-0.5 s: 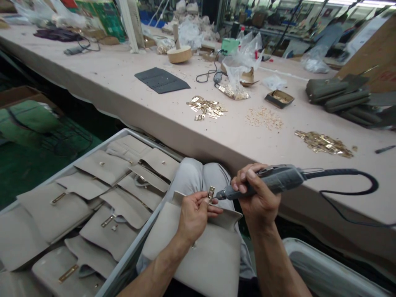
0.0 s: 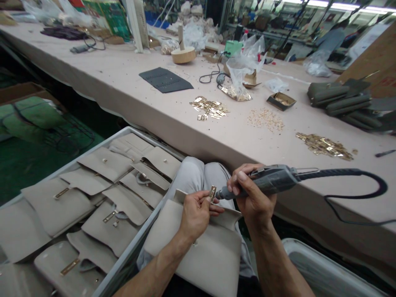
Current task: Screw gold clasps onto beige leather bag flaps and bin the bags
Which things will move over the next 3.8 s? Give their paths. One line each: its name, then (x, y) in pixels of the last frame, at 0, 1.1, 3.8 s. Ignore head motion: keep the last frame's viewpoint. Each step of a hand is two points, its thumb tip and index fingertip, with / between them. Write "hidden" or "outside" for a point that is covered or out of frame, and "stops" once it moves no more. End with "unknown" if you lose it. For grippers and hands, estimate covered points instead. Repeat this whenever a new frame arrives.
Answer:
gray corded electric screwdriver: (260, 182) (231, 171) (292, 145)
beige leather bag: (197, 246) (196, 246) (201, 235)
right hand: (239, 174)/(246, 173) (206, 180)/(212, 180) (298, 145)/(302, 143)

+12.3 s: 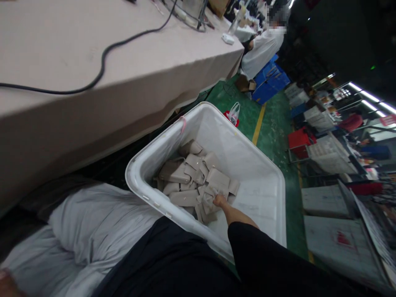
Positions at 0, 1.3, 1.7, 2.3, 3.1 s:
beige leather bag: (207, 206) hidden (206, 208) (214, 193) outside

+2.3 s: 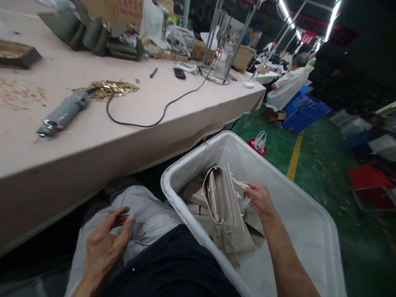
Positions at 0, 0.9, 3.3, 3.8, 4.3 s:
beige leather bag: (228, 206) (97, 272) hidden hidden (67, 264)
gold clasp plate: hidden hidden hidden (112, 92) (67, 135)
left hand: (131, 215)/(126, 208) outside unknown
right hand: (241, 187)/(237, 184) (75, 221)/(72, 219) (118, 93)/(116, 93) (114, 96)/(113, 93) (63, 140)/(67, 130)

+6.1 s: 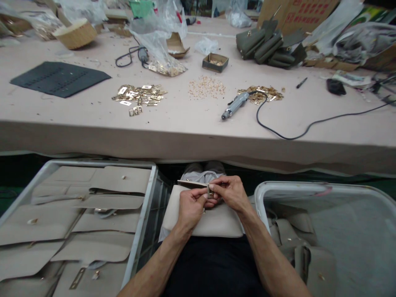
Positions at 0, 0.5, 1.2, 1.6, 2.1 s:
gold clasp plate: (209, 191) (211, 193) (205, 189) (212, 183) (213, 185)
left hand: (212, 194)/(214, 188) (212, 191)/(212, 192) (209, 188)/(205, 188) (215, 189)/(217, 180) (215, 186)/(216, 183)
right hand: (209, 186)/(209, 186) (210, 187)/(209, 188) (212, 194)/(203, 192) (214, 181)/(210, 183) (214, 183)/(210, 181)

